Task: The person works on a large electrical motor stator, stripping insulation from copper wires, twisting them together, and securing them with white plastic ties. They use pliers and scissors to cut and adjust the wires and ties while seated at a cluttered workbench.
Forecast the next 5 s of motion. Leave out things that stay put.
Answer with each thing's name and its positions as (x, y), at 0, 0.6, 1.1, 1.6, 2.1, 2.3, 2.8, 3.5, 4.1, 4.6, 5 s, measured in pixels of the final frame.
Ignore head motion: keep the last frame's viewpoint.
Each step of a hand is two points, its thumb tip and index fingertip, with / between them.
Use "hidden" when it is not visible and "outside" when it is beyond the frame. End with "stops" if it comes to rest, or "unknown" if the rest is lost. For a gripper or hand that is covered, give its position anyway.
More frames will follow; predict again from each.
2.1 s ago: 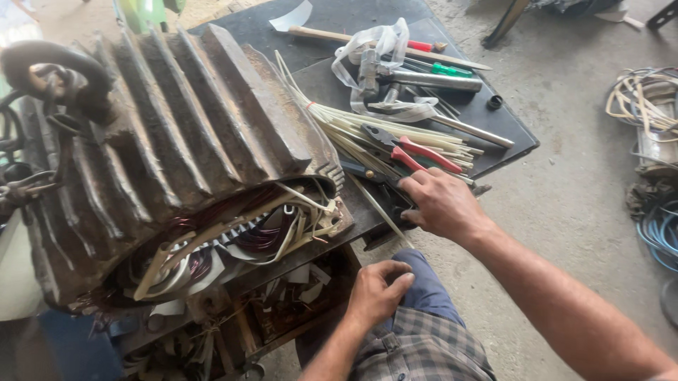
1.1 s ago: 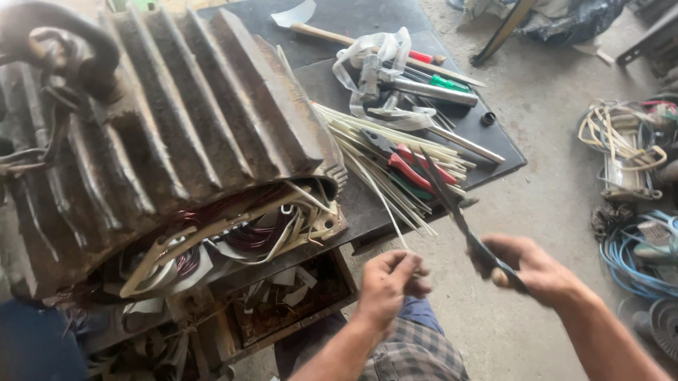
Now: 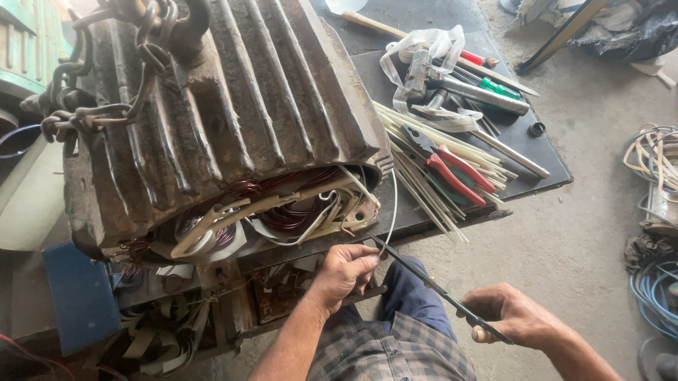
large black scissors: (443, 293) (473, 255) (414, 199) (412, 237) stops
short white sleeve piece: hidden (407, 251) (385, 267) (369, 254) (391, 199) (388, 201) (383, 202) (377, 203) stops
left hand: (376, 259)/(384, 257) (409, 254)/(411, 252) (379, 273)/(384, 263) (357, 260)/(350, 253) (377, 211)/(366, 206) (372, 211)/(366, 211) (376, 220)/(367, 222) (374, 224)/(370, 217) (371, 224)/(366, 217) stops
right hand: (474, 331)/(458, 315) (486, 304)/(483, 289) (419, 238)/(414, 203) (385, 257)/(383, 248) (408, 197)/(404, 187) (406, 200)/(401, 189) (399, 199)/(393, 189) (391, 205)/(380, 197) (385, 207)/(378, 193) (381, 211)/(382, 208) (396, 212)/(388, 189)

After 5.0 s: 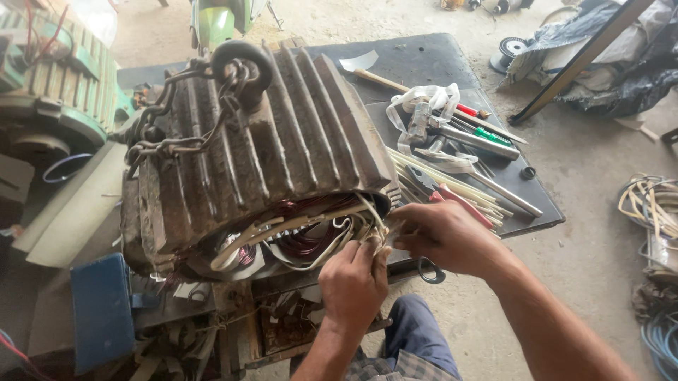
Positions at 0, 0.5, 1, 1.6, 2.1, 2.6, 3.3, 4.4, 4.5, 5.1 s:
large black scissors: (429, 268) (430, 229) (435, 228) (430, 326) (431, 327) (436, 331) (429, 325) (457, 254) (451, 245) (425, 225)
short white sleeve piece: (386, 233) (394, 230) (402, 228) (404, 224) (405, 228) (409, 230) (391, 233) hidden hidden hidden
left hand: (385, 250)/(376, 242) (415, 250)/(407, 205) (404, 246)/(394, 235) (404, 240)/(401, 221) (395, 255)/(394, 247) (409, 244)/(407, 228) (393, 251)/(386, 242) (415, 265)/(412, 257) (420, 257)/(414, 241) (362, 336)/(361, 327)
right hand: (405, 240)/(399, 221) (436, 272)/(446, 245) (441, 267)/(454, 246) (496, 380)/(442, 370) (478, 379)/(435, 359) (493, 380)/(445, 368) (466, 377)/(439, 353) (458, 300)/(469, 294) (452, 288)/(464, 279) (496, 181)/(496, 176)

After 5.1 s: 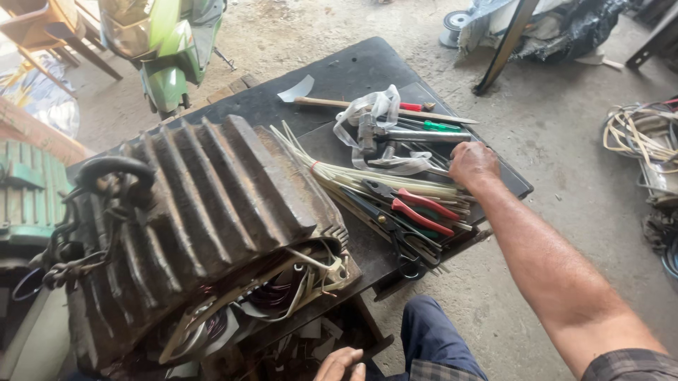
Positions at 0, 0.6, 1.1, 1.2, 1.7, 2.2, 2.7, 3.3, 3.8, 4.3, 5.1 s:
thin white insulation sleeve: hidden (403, 237) (346, 356) (346, 362) (349, 302) (330, 304) (331, 304) (328, 301) (325, 303) (320, 303) (347, 312)
left hand: (358, 362)/(357, 352) (344, 345)/(341, 334) (343, 346)/(341, 330) (345, 351)/(341, 334) (315, 332)/(307, 310) (311, 302)/(302, 294) (311, 302)/(302, 295) (311, 302)/(303, 294) (310, 301)/(304, 294) (310, 300)/(306, 294) (337, 323)/(331, 314)
right hand: (454, 166)/(453, 160) (435, 263)/(437, 258) (361, 338)/(356, 337) (359, 321)/(358, 340) (348, 313)/(344, 307) (339, 316)/(341, 306) (339, 317)/(341, 309) (338, 313)/(338, 306) (331, 313)/(330, 305) (324, 307)/(321, 297) (383, 269)/(385, 260)

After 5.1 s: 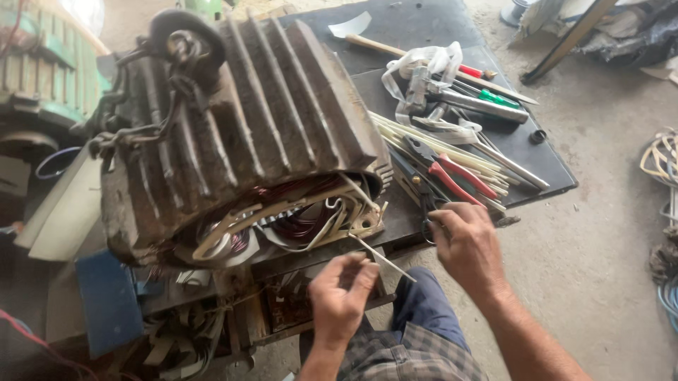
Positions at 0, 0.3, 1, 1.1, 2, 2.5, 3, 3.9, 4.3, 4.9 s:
large black scissors: (425, 197) (423, 197) (432, 311) (428, 312) (467, 286) (451, 207) (438, 198) (428, 193) (444, 201) (444, 201)
thin white insulation sleeve: (383, 258) (381, 272) (357, 249) (357, 249) (351, 261) (349, 245) (343, 245) (348, 246) (381, 245) (389, 235)
left hand: (373, 267)/(366, 258) (379, 262)/(376, 255) (355, 257)/(353, 255) (354, 258)/(354, 254) (366, 258)/(345, 240) (368, 242)/(353, 230) (361, 233)/(352, 234) (356, 254)/(363, 236) (373, 239)/(391, 200) (384, 223)/(393, 195)
right hand: (426, 227)/(429, 219) (430, 235)/(434, 206) (461, 357)/(438, 319) (459, 359)/(432, 318) (488, 331)/(464, 291) (448, 248)/(461, 216) (429, 243)/(451, 212) (435, 239)/(439, 212) (399, 235)/(407, 206) (392, 223)/(400, 212)

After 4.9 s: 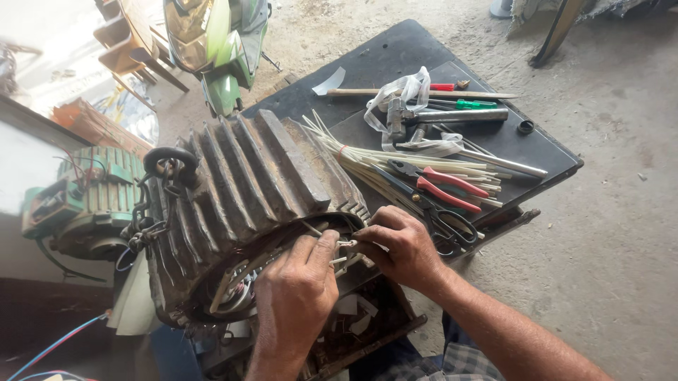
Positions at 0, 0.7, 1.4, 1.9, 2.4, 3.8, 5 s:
thin white insulation sleeve: (338, 260) (348, 281) (348, 247) (350, 248) (348, 248) hidden (362, 240)
left hand: (334, 251)/(334, 226) (354, 256)/(348, 244) (330, 265)/(339, 240) (330, 267)/(341, 240) (337, 262)/(340, 241) (353, 248)/(348, 253) (354, 244)/(352, 246)

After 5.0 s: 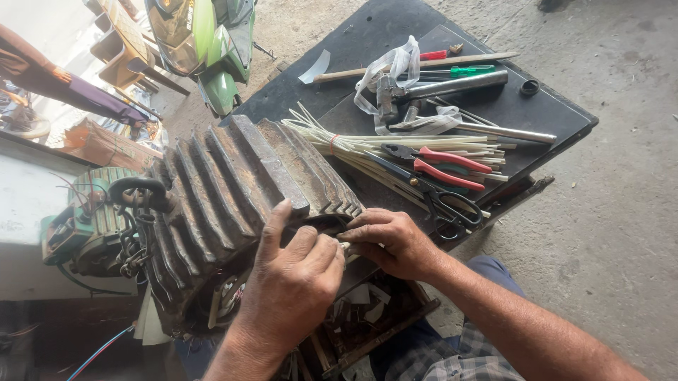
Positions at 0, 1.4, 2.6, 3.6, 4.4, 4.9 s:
large black scissors: (432, 196) (428, 194) (427, 286) (433, 286) (391, 192) (366, 195)
thin white insulation sleeve: (343, 246) (340, 245) (309, 272) (303, 263) (314, 270) (309, 274)
left hand: (334, 251)/(333, 252) (338, 264)/(322, 251) (310, 274)/(310, 266) (301, 271)/(308, 267) (323, 244)/(325, 241) (324, 244)/(328, 229)
right hand: (351, 247)/(340, 237) (434, 226)/(438, 211) (475, 326)/(452, 296) (470, 312)/(457, 279) (410, 215)/(413, 204) (356, 244)/(347, 225)

